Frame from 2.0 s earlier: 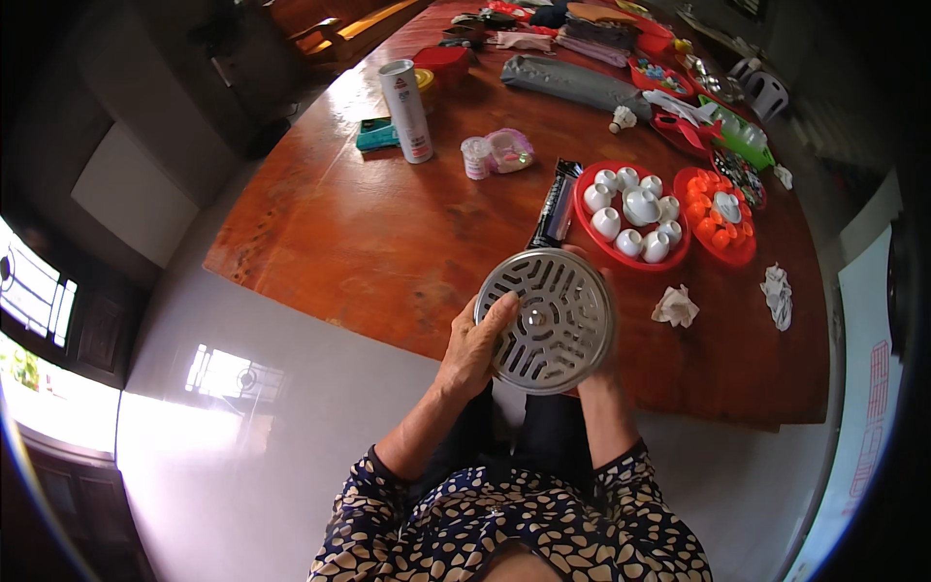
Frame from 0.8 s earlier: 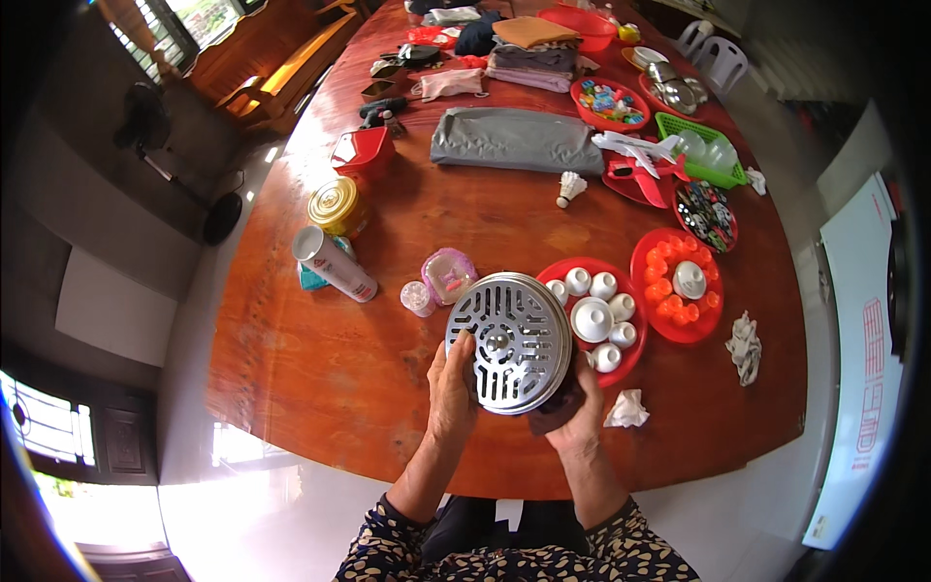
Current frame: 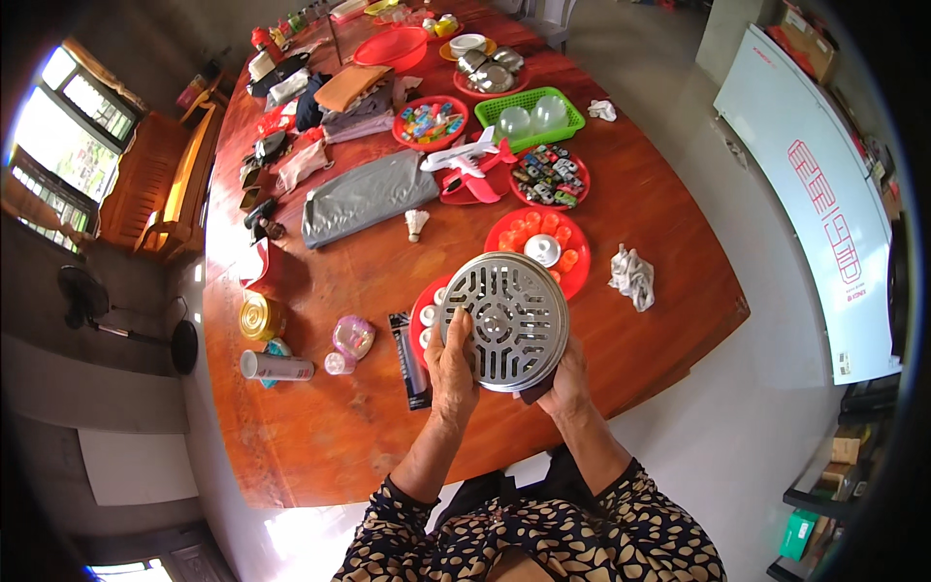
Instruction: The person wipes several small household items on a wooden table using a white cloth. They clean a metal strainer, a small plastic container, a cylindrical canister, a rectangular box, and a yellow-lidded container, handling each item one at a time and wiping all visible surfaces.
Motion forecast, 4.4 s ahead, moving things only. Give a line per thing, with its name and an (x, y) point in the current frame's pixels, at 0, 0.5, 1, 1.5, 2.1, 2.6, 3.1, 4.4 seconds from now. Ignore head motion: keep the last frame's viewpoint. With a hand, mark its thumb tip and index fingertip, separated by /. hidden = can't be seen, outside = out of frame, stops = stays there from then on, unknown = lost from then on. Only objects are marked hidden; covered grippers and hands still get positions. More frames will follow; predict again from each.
round metal strainer with slotted lid: (502, 322) (637, 294) (652, 270) (609, 213) (699, 216) (674, 186) (640, 223) (680, 317)
dark brown cloth: (535, 390) (589, 348) (637, 306) (676, 266) (670, 199) (664, 166) (531, 343) (531, 343)
left hand: (456, 312)/(463, 312) (617, 271)/(593, 261) (628, 237)/(596, 224) (582, 202)/(572, 207) (690, 201)/(638, 163) (673, 183)/(642, 155) (635, 214)/(614, 216) (669, 297)/(642, 288)
right hand: (563, 315)/(534, 301) (647, 216)/(616, 230) (688, 216)/(652, 215) (697, 233)/(676, 225) (669, 180)/(661, 162) (647, 143)/(628, 135) (605, 129)/(594, 111) (653, 279)/(641, 292)

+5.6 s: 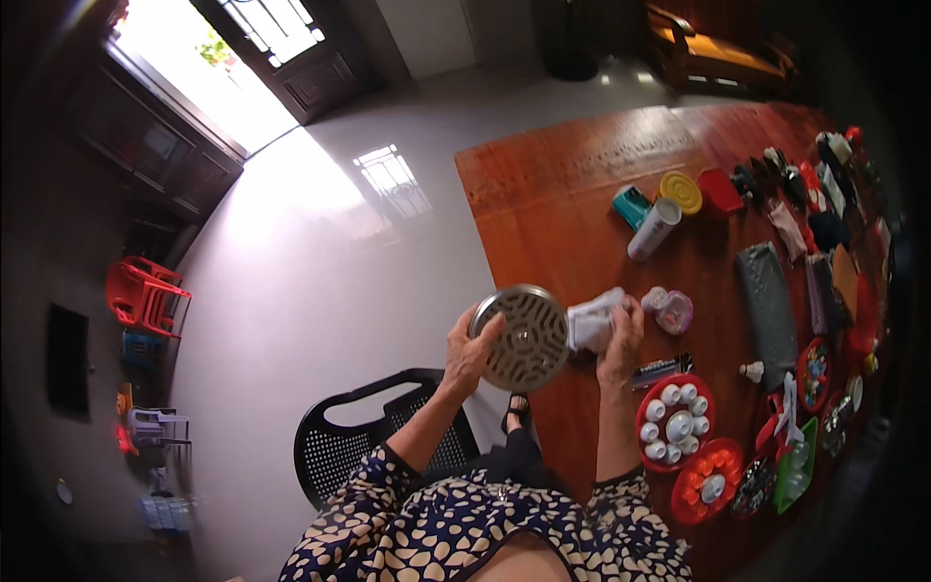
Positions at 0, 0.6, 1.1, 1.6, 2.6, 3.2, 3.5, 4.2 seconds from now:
round metal strainer with slotted lid: (521, 339) (565, 277) (596, 279) (590, 213) (583, 216) (584, 291) (615, 327) (640, 358)
dark brown cloth: (571, 417) (571, 417) (571, 417) (571, 417) (571, 417) (573, 362) (572, 439) (589, 445)
white wiping cloth: (594, 322) (576, 202) (611, 194) (605, 141) (577, 185) (569, 356) (577, 443) (649, 368)
left hand: (498, 317)/(493, 307) (536, 239)/(542, 230) (566, 221)/(586, 230) (564, 159)/(579, 169) (571, 169)/(580, 171) (577, 261)/(583, 265) (614, 299)/(613, 297) (632, 344)/(631, 345)
right hand: (615, 308)/(615, 298) (571, 240)/(573, 214) (598, 226)/(601, 208) (606, 208)/(611, 183) (555, 237)/(568, 219) (554, 375)/(561, 368) (558, 461)/(566, 449) (628, 384)/(639, 388)

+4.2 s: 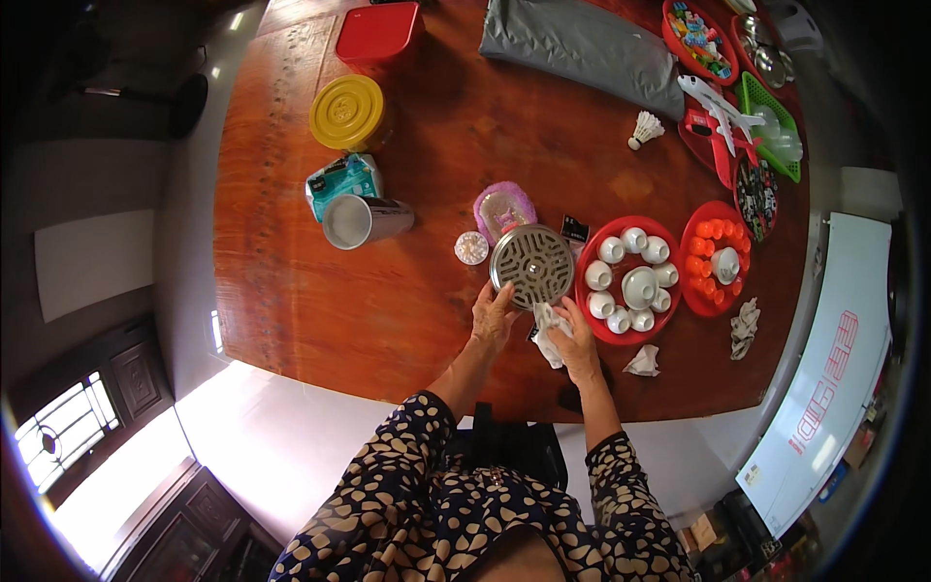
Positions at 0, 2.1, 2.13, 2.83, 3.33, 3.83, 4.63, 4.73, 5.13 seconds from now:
white wiping cloth: (550, 330) (367, 454) (364, 456) (290, 551) (263, 545) (252, 541) (308, 535) (305, 554) (316, 551)
small clear cotton swab container: (471, 249) hidden hidden outside (226, 559) (219, 566) (227, 542) (234, 547) (293, 576)
left hand: (508, 284)/(508, 276) (403, 450)/(365, 422) (397, 452)/(357, 429) (303, 575)/(267, 528) (234, 539)/(213, 498) (211, 540)/(198, 502) (232, 523)/(204, 472) (253, 529)/(210, 482) (343, 560)/(299, 549)
right hand: (551, 331)/(563, 301) (359, 444)/(353, 429) (356, 445)/(350, 431) (289, 563)/(268, 540) (271, 557)/(253, 544) (257, 542)/(249, 541) (301, 527)/(288, 518) (307, 555)/(291, 546) (308, 551)/(300, 539)

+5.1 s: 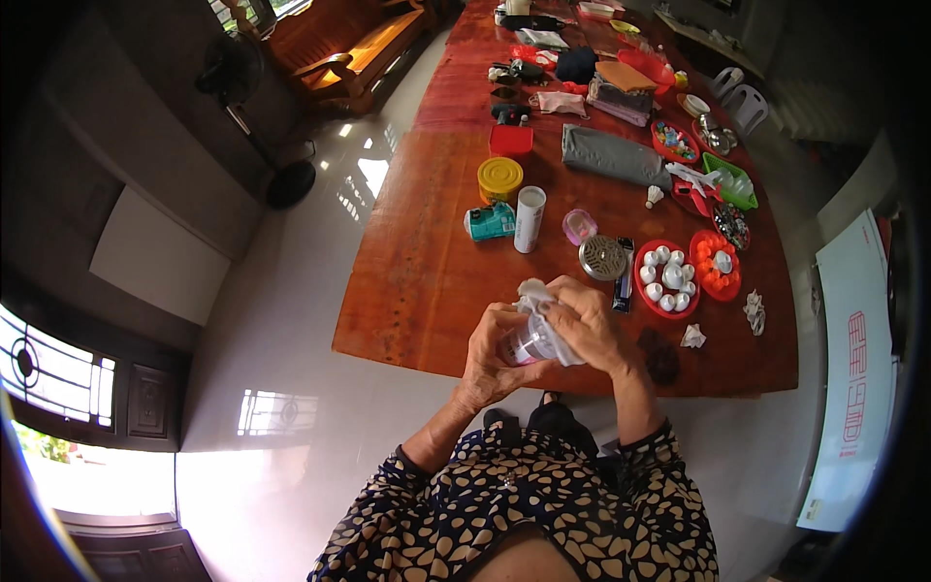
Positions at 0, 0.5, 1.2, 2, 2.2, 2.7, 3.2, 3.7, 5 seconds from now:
white wiping cloth: (545, 317) (540, 329) (511, 301) (532, 328) (507, 370) (508, 339) (562, 324) (534, 369) (572, 304)
small clear cotton swab container: (524, 340) (514, 310) (491, 288) (503, 315) (483, 314) (485, 351) (499, 350) (515, 330) (560, 260)
left hand: (553, 364)/(528, 321) (515, 329)/(507, 287) (478, 293)/(479, 271) (521, 338)/(496, 282) (486, 318)/(474, 280) (527, 373)/(492, 325) (520, 373)/(497, 328) (519, 350)/(490, 313) (564, 283)/(547, 267)
right hand: (540, 314)/(533, 302) (547, 316)/(525, 307) (506, 314)/(516, 279) (539, 308)/(507, 310) (514, 346)/(493, 340) (507, 339)/(502, 317) (568, 308)/(554, 305) (540, 340)/(512, 333) (557, 312)/(566, 279)

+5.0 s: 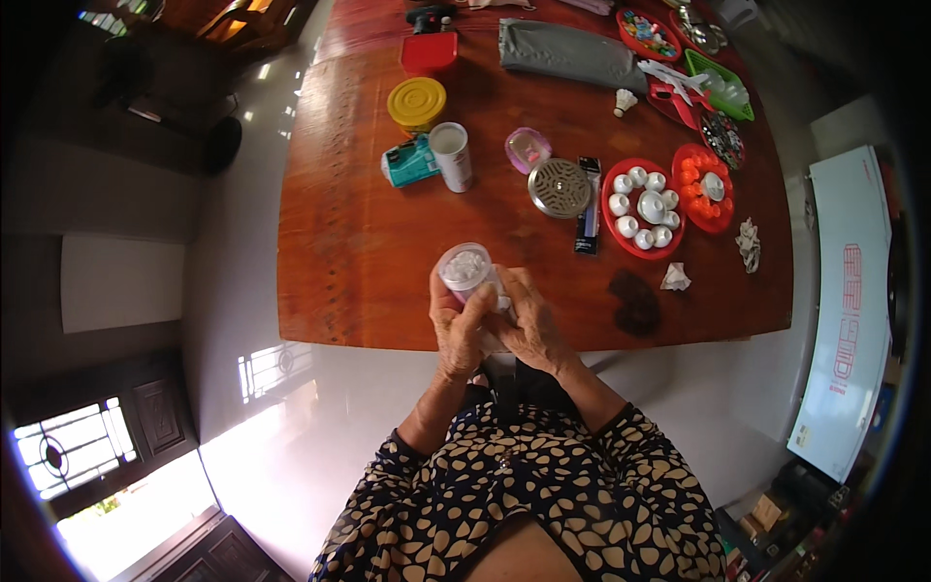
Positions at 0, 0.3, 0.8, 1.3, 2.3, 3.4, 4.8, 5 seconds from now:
white wiping cloth: (503, 303) (522, 329) (574, 314) (582, 309) (546, 240) (375, 402) (374, 354) (407, 289)
small clear cotton swab container: (468, 275) (488, 244) (509, 197) (518, 182) stops
tall white cylindrical canister: (451, 157) (451, 157) (451, 157) (451, 157) (467, 239) (373, 311) (400, 350) (427, 365)
left hand: (485, 288)/(465, 256) (505, 259)/(478, 237) (522, 210)/(498, 195) (528, 203)/(504, 184) (441, 222)/(457, 212) (332, 311)/(368, 281) (335, 327)/(382, 303) (366, 334)/(408, 315)
right hand: (485, 314)/(493, 269) (519, 327)/(519, 301) (571, 309)/(572, 289) (581, 305)/(581, 286) (551, 236)/(552, 205) (392, 408)/(363, 393) (361, 338)/(374, 297) (395, 280)/(392, 256)

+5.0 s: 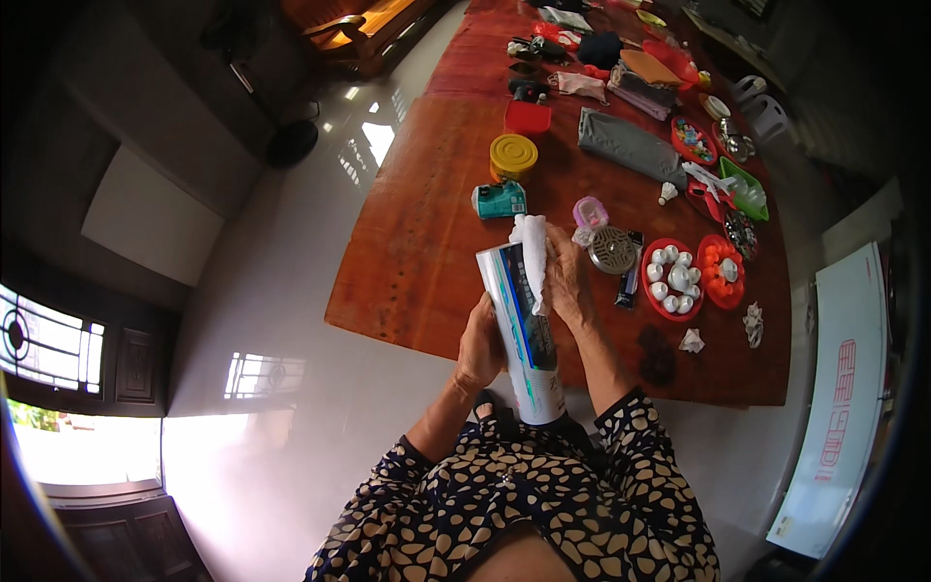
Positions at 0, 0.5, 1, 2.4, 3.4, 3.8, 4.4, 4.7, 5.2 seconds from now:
white wiping cloth: (532, 256) (516, 283) (547, 336) (514, 310) (472, 274) (460, 347) (505, 353) (514, 351) (505, 254)
tall white cylindrical canister: (522, 332) (520, 341) (501, 322) (477, 324) (493, 348) (468, 287) (442, 301) (459, 294) (496, 347)
left hand: (479, 291)/(515, 287) (507, 302)/(515, 286) (510, 344)/(497, 284) (509, 364)/(478, 289) (501, 304)/(483, 265) (422, 281)/(463, 271) (377, 278)/(443, 259) (459, 293)/(439, 260) (496, 342)/(494, 305)
right hand: (529, 244)/(526, 230) (510, 273)/(512, 248) (548, 324)/(544, 316) (523, 343)/(514, 312) (475, 312)/(475, 268) (461, 378)/(458, 351) (492, 369)/(495, 325) (496, 365)/(503, 321) (513, 245)/(494, 244)

